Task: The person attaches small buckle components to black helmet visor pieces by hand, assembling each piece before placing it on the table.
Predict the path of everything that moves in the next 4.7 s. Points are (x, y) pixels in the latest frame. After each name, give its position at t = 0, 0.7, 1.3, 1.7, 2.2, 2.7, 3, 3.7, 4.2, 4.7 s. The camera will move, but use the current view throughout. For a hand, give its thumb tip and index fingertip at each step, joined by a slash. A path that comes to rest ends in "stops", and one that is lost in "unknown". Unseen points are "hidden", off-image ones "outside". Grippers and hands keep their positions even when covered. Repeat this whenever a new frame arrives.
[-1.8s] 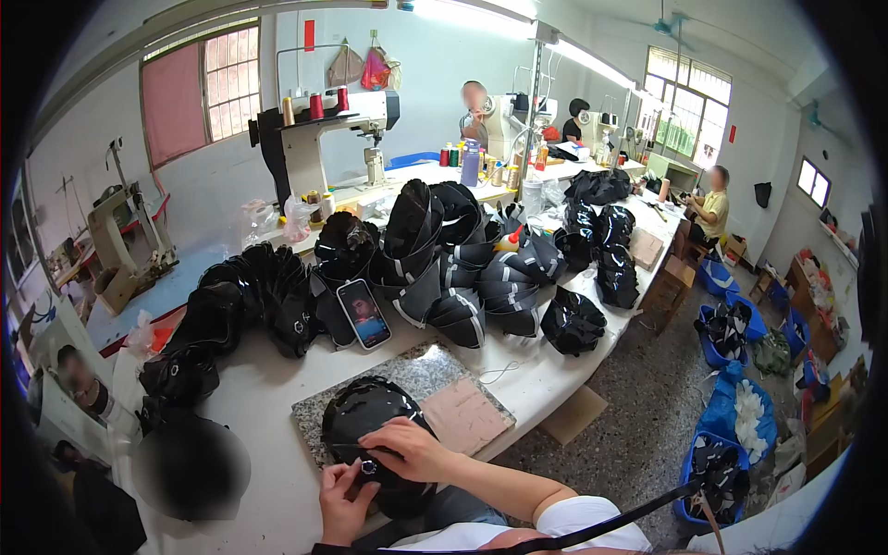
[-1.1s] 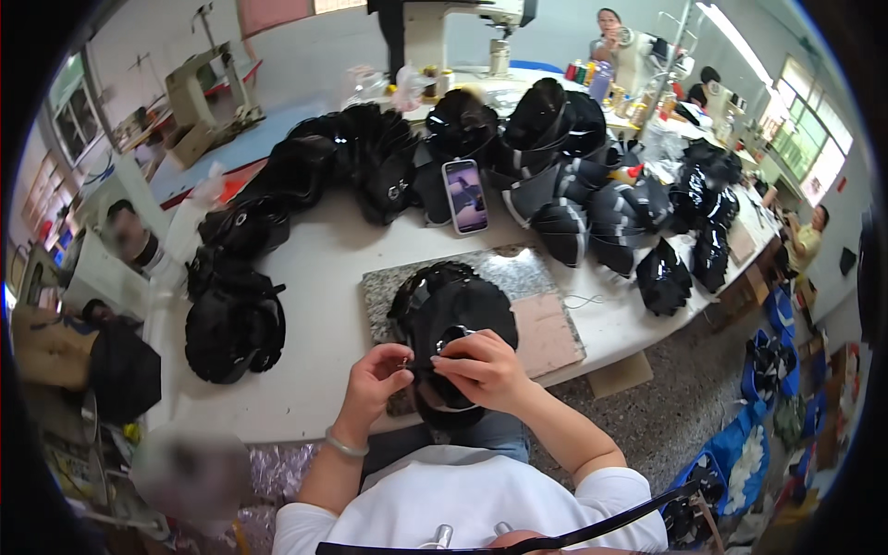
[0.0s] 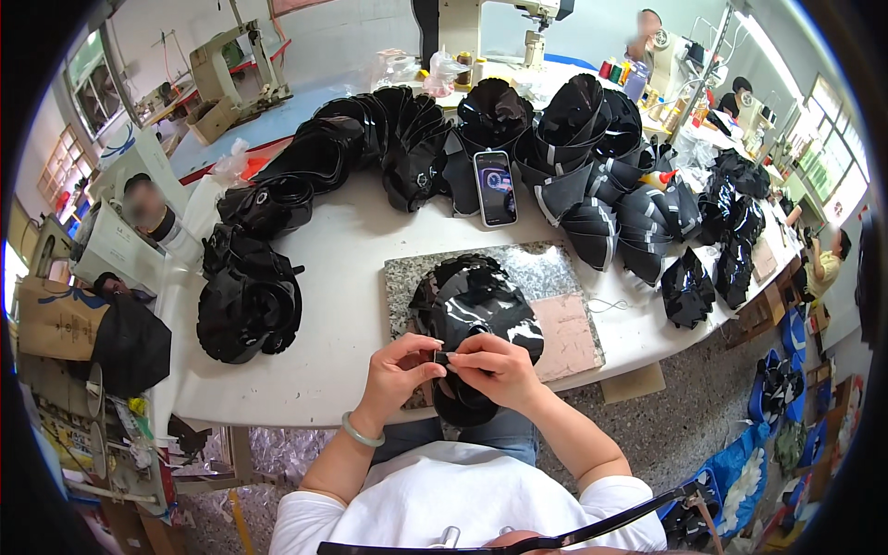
glossy black piece with buckle strap: (483, 336) (486, 343) (484, 341) (484, 344) (484, 344) (495, 338) (524, 306) (517, 377) (520, 373) (523, 366)
left hand: (443, 370)/(438, 348) (448, 376)/(444, 350) (425, 376)/(423, 354) (428, 382)/(432, 361) (424, 383)/(427, 359) (490, 465)/(512, 427) (531, 384)/(537, 347) (505, 317)/(512, 305) (501, 318)/(513, 318) (496, 322)/(505, 316)
right hand: (458, 370)/(453, 363) (457, 370)/(456, 359) (449, 379)/(443, 369) (450, 377)/(445, 366) (447, 382)/(442, 372) (550, 327)/(557, 285) (561, 339)/(575, 314) (539, 301)/(533, 287) (528, 302)/(515, 296) (514, 313)/(507, 298)

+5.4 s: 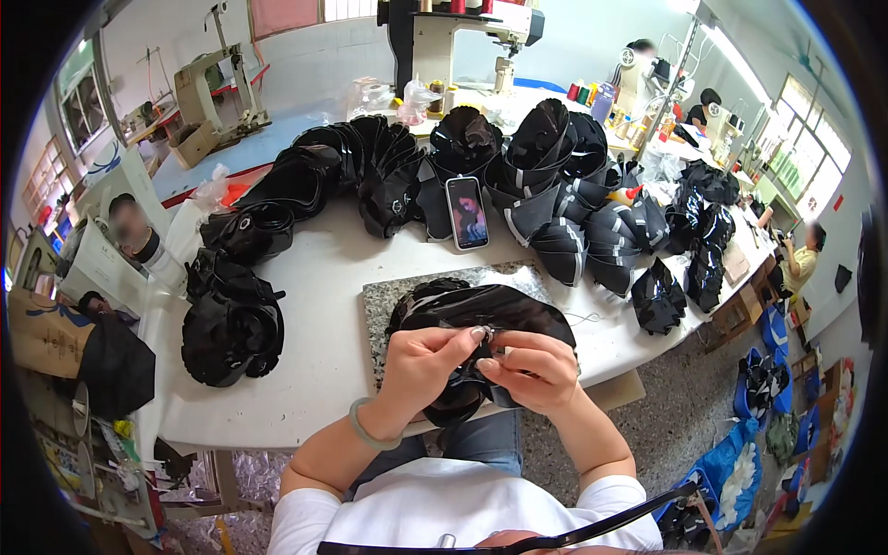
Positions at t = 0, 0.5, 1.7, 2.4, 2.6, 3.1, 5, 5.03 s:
glossy black piece with buckle strap: (497, 330) (484, 328) (486, 339) (470, 388) (464, 389) (458, 394) (553, 362) (554, 368)
left hand: (475, 334)/(481, 339) (464, 333)/(468, 330) (456, 348)/(467, 349) (462, 343)/(463, 346) (456, 339)/(457, 344) (448, 334)/(453, 349) (575, 418)/(570, 411) (580, 426)/(574, 420)
right hand: (485, 371)/(488, 368) (487, 361)/(482, 357) (487, 392)/(476, 377) (474, 331)/(478, 324) (466, 324)/(472, 319) (464, 327)/(466, 317) (582, 402)/(605, 377) (596, 404)/(617, 378)

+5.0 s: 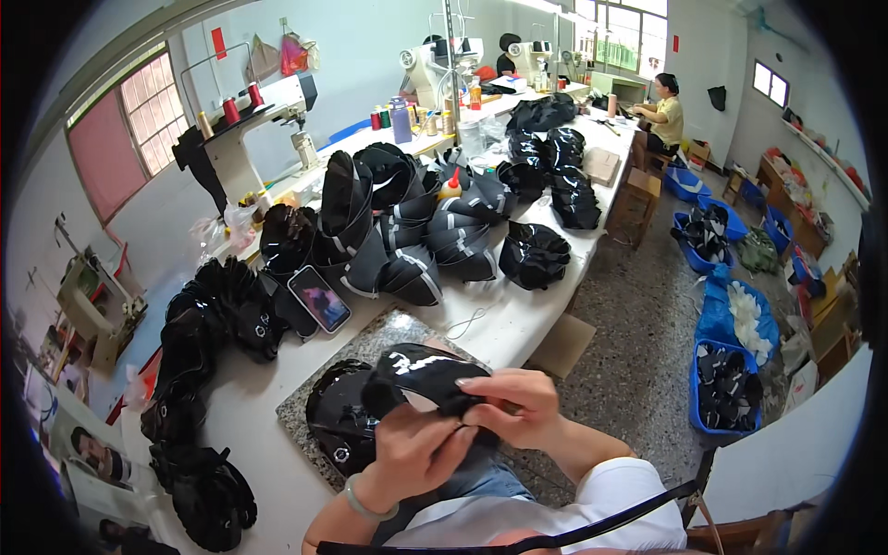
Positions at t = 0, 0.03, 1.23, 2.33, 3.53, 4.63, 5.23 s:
glossy black piece with buckle strap: (430, 391) (437, 395) (538, 251) stops
glossy black piece with buckle strap: (344, 413) (344, 413) (344, 413) (362, 418) (369, 440) (359, 437) (359, 439)
left hand: (471, 432)/(460, 429) (481, 435)/(469, 434) outside (372, 440)/(364, 418) (338, 426)/(354, 417) (357, 431)/(359, 431) (357, 460)/(345, 446)
right hand: (468, 414)/(466, 385) (484, 408)/(485, 376) (543, 209)/(552, 207) (380, 394)/(372, 383) (385, 419)/(378, 408) (367, 436)/(357, 426) (375, 430)/(362, 425)

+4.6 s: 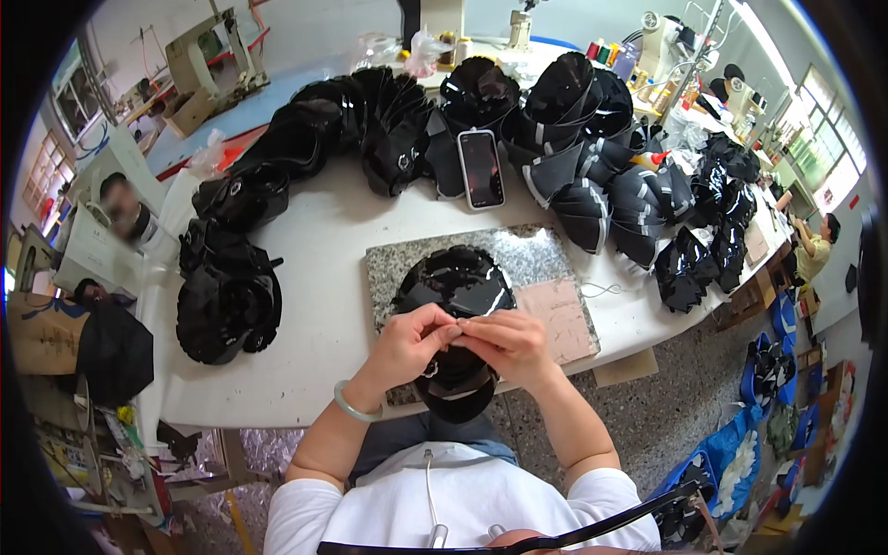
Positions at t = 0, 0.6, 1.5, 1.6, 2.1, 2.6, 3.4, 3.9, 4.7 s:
left hand: (456, 331)/(455, 331) (433, 359)/(428, 337) (415, 325)/(425, 303) (420, 327)/(431, 304) (421, 333)/(434, 320) (422, 339)/(432, 321) (431, 347)/(437, 330) (427, 356)/(432, 335) (435, 371)/(427, 333)
right hand: (465, 343)/(465, 329) (476, 342)/(473, 331) (460, 348)/(461, 338) (457, 342)/(455, 333) (455, 352)/(447, 338) (446, 346)/(440, 335) (444, 345)/(440, 336) (450, 352)/(448, 341) (474, 330)/(475, 324)

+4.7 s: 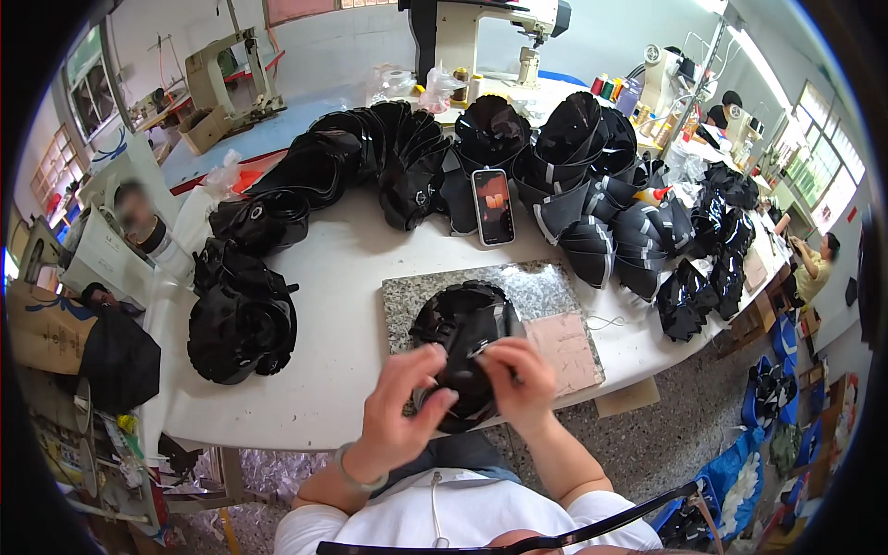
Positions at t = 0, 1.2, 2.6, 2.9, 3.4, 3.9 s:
glossy black piece with buckle strap: (475, 361) (499, 357) (515, 371) (501, 359) (506, 335) (504, 332)
left hand: (453, 397)/(447, 361) (508, 364)/(511, 340) (493, 327)/(503, 325) (482, 324)/(498, 321) (474, 336)/(488, 347) (478, 339)/(495, 343)
right hand: (489, 359)/(490, 354) (543, 336)/(541, 321) (499, 308)/(491, 301) (506, 322)/(491, 305) (499, 374)/(501, 376) (497, 388)/(497, 383)

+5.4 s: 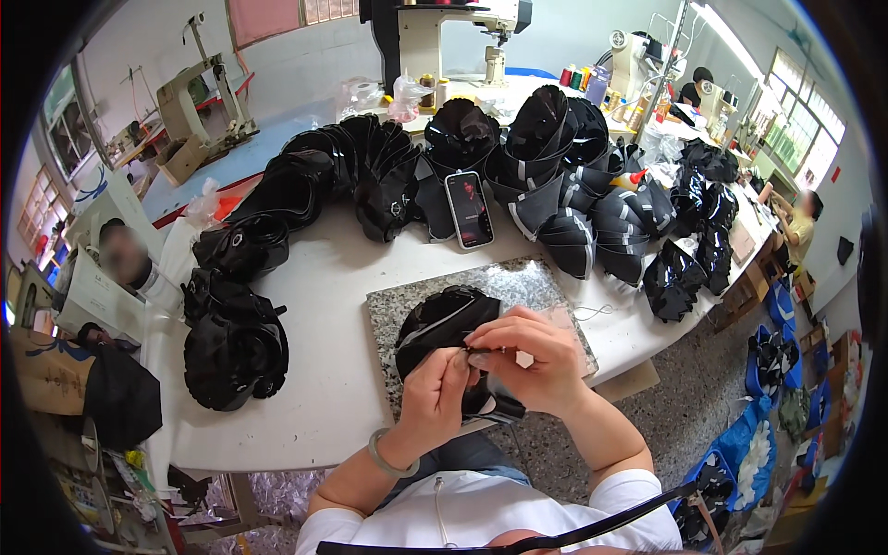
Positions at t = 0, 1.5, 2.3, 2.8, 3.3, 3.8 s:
glossy black piece with buckle strap: (461, 354) (465, 362) (444, 325) (448, 323) stops
left hand: (463, 361)/(471, 362) (448, 357)/(458, 362) (466, 348)/(470, 333) (472, 358)/(477, 343) (478, 351)/(477, 344) (478, 361)/(476, 353)
right hand: (483, 359)/(480, 349) (465, 347)/(470, 338) (498, 341)/(492, 334) (495, 347)/(499, 338) (494, 346)/(501, 336) (495, 354)/(501, 338)

